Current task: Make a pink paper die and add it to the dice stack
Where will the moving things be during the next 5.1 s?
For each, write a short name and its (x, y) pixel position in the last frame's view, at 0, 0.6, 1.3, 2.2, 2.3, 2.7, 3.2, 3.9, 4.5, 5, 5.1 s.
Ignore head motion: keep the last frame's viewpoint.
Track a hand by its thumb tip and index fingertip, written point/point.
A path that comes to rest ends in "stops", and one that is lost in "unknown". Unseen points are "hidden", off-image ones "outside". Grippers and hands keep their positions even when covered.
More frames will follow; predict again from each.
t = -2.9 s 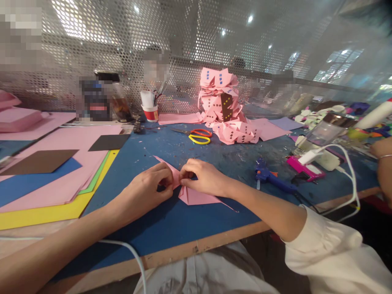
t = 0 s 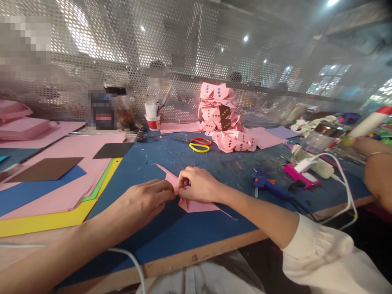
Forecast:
left hand: (165, 198)/(174, 203) (161, 203)/(177, 201) (161, 204)/(176, 201) (160, 204)/(177, 202) (161, 203)/(177, 202) (159, 204)/(176, 202) (158, 204)/(175, 203) (160, 201)/(177, 200) stops

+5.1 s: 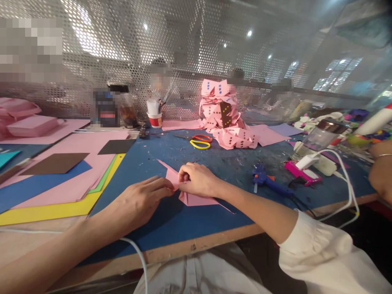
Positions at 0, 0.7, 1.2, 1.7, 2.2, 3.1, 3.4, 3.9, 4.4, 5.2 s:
folded pink paper: (184, 191) (185, 188) (185, 188) (185, 189) (183, 182) (173, 168) (176, 175) (178, 185) (177, 185) (183, 190)
left hand: (159, 193)/(175, 196) (160, 195)/(177, 194) (159, 191)/(175, 189) (176, 183)/(182, 185) (176, 176)/(175, 178) (172, 166)/(169, 171) (175, 171)/(174, 176) (180, 178)/(173, 187) (179, 178)/(174, 186) (188, 165)/(185, 170)
right hand: (179, 187)/(182, 183) (185, 177)/(184, 178) (188, 186)/(193, 183) (191, 184)/(191, 185) (192, 175)/(193, 177) (195, 147)/(196, 153) (193, 152)/(198, 159) (193, 154)/(202, 166) (194, 151)/(195, 165) (190, 159)/(192, 164)

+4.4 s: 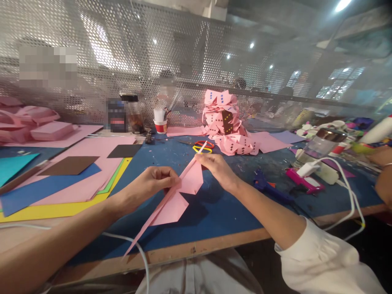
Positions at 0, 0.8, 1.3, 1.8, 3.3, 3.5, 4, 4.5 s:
folded pink paper: (179, 188) (185, 193) (182, 196) (183, 197) (190, 194) stops
left hand: (182, 182)/(177, 189) (190, 169)/(187, 174) (189, 171)/(185, 177) (188, 171)/(185, 175) (194, 176)/(188, 173) (193, 177)/(188, 177) (195, 178)/(190, 183) (196, 178)/(192, 185)
right hand: (196, 156)/(197, 169) (192, 163)/(194, 169) (187, 169)/(188, 170) (190, 171)/(186, 172) (192, 166)/(194, 169) (192, 166)/(194, 171) stops

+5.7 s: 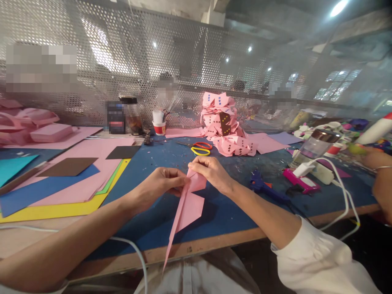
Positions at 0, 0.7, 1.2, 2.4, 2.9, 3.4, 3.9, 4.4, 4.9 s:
folded pink paper: (189, 193) (190, 191) (191, 189) (190, 186) (185, 173) (172, 157) (175, 159) stops
left hand: (193, 180)/(188, 188) (192, 183)/(190, 186) (192, 182)/(188, 188) (193, 180)/(187, 187) (184, 169)/(181, 174) (170, 154)/(169, 158) (174, 159)/(171, 162) (175, 161)/(172, 162) (178, 162)/(175, 164)
right hand: (189, 164)/(195, 173) (188, 166)/(194, 174) (190, 161)/(198, 173) (192, 160)/(199, 171) (201, 154)/(195, 153) (186, 179)/(175, 176) (182, 182)/(179, 180) (181, 181)/(180, 180) (178, 182)/(181, 178)

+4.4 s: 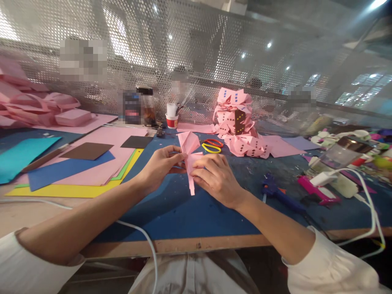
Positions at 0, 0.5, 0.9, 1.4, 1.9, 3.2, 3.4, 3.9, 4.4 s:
left hand: (190, 156)/(185, 156) (193, 157)/(189, 158) (197, 158)/(194, 160) (198, 160)/(197, 161) (198, 163)/(198, 164) (189, 151)/(190, 156) stops
right hand: (195, 177)/(193, 175) (191, 176)/(194, 173) (193, 174)/(197, 173) (194, 172)/(198, 173) (197, 172)/(200, 173) (192, 168)/(192, 169) (193, 168)/(193, 171) (193, 170)/(193, 173) (193, 170)/(195, 175)

